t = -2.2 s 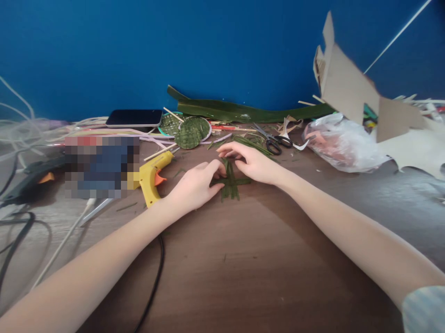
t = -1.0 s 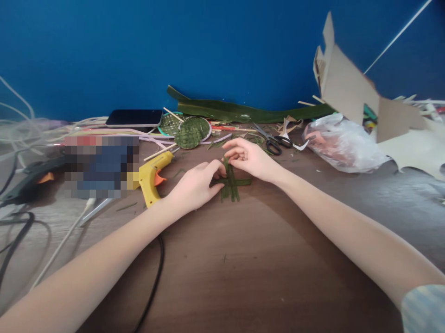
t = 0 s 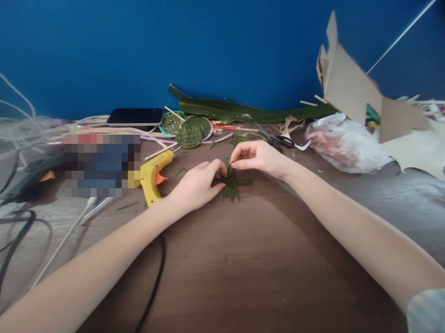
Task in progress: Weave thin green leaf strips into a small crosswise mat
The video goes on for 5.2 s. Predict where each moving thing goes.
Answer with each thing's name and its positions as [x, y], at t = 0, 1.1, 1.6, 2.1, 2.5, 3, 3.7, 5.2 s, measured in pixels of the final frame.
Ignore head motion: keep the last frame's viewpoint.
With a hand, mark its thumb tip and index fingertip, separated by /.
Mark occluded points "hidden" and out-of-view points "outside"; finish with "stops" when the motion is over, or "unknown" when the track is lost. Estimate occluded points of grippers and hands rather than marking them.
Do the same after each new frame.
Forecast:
left hand: [220, 184]/[223, 176] [220, 183]/[234, 176] [218, 184]/[233, 175] [219, 184]/[226, 177] [223, 183]/[225, 186] [224, 183]/[236, 179] [219, 183]/[229, 176] [219, 182]/[228, 178]
right hand: [232, 169]/[234, 164] [231, 160]/[224, 164] [231, 165]/[227, 166] [239, 174]/[233, 170] [238, 175]/[234, 168] [236, 169]/[229, 150] [233, 168]/[224, 155] [236, 172]/[238, 163]

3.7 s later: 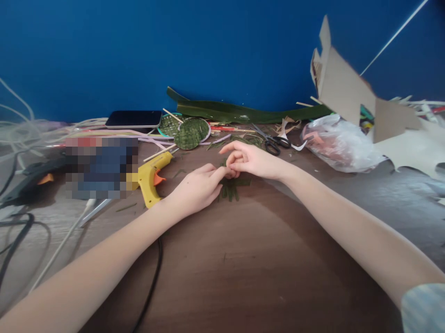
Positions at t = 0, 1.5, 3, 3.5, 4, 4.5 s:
right hand: [231, 168]/[222, 156] [234, 172]/[236, 164] [231, 163]/[230, 173] [233, 167]/[237, 169] [239, 166]/[237, 171] [239, 178]/[236, 174]

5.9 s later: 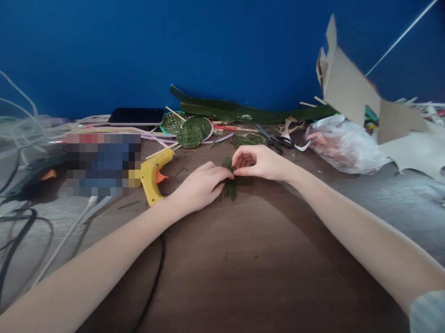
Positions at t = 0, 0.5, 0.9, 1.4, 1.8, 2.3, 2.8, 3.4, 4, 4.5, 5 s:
left hand: [223, 182]/[232, 180] [224, 185]/[231, 183] [223, 185]/[232, 182] [225, 185]/[229, 177] [218, 180]/[220, 175] [220, 181]/[220, 177] [217, 179]/[219, 175] [220, 179]/[223, 174] [220, 182]/[219, 176] stops
right hand: [235, 175]/[236, 167] [234, 177]/[239, 176] [232, 173]/[237, 173] [233, 163]/[235, 164] [234, 176]/[235, 173] [234, 179]/[234, 177] stops

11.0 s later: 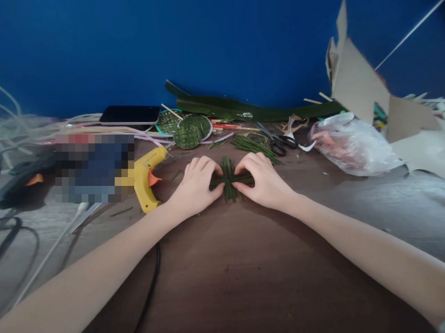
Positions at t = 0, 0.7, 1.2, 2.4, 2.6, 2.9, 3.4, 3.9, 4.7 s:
left hand: [219, 184]/[218, 179] [219, 184]/[220, 181] [218, 183]/[218, 180] [219, 185]/[219, 181] [219, 185]/[220, 181] [218, 182]/[219, 178] [214, 177]/[217, 169] stops
right hand: [236, 183]/[239, 178] [236, 183]/[238, 180] [241, 182]/[236, 174] [239, 181]/[240, 184] [238, 179]/[239, 183] [261, 152]/[259, 153] [265, 149]/[263, 155] [267, 148]/[261, 144] [265, 151]/[262, 144]

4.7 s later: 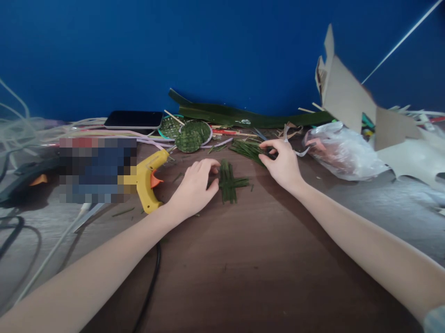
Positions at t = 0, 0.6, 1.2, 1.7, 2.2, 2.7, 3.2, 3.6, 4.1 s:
thin green leaf strip: [256, 152] [240, 154] [237, 161] [240, 181] [239, 181] [240, 181] [239, 184] [238, 184] [241, 190]
left hand: [213, 180]/[218, 171] [203, 171]/[212, 169] [211, 175]/[217, 175] [223, 199]/[223, 193] stops
right hand: [262, 156]/[259, 149] [256, 159]/[244, 158] [246, 163]/[244, 161] [249, 175]/[248, 175] [247, 176]/[246, 175] [247, 176]/[246, 174] [248, 178]/[246, 176] [247, 179]/[246, 176] [247, 184]/[245, 185]

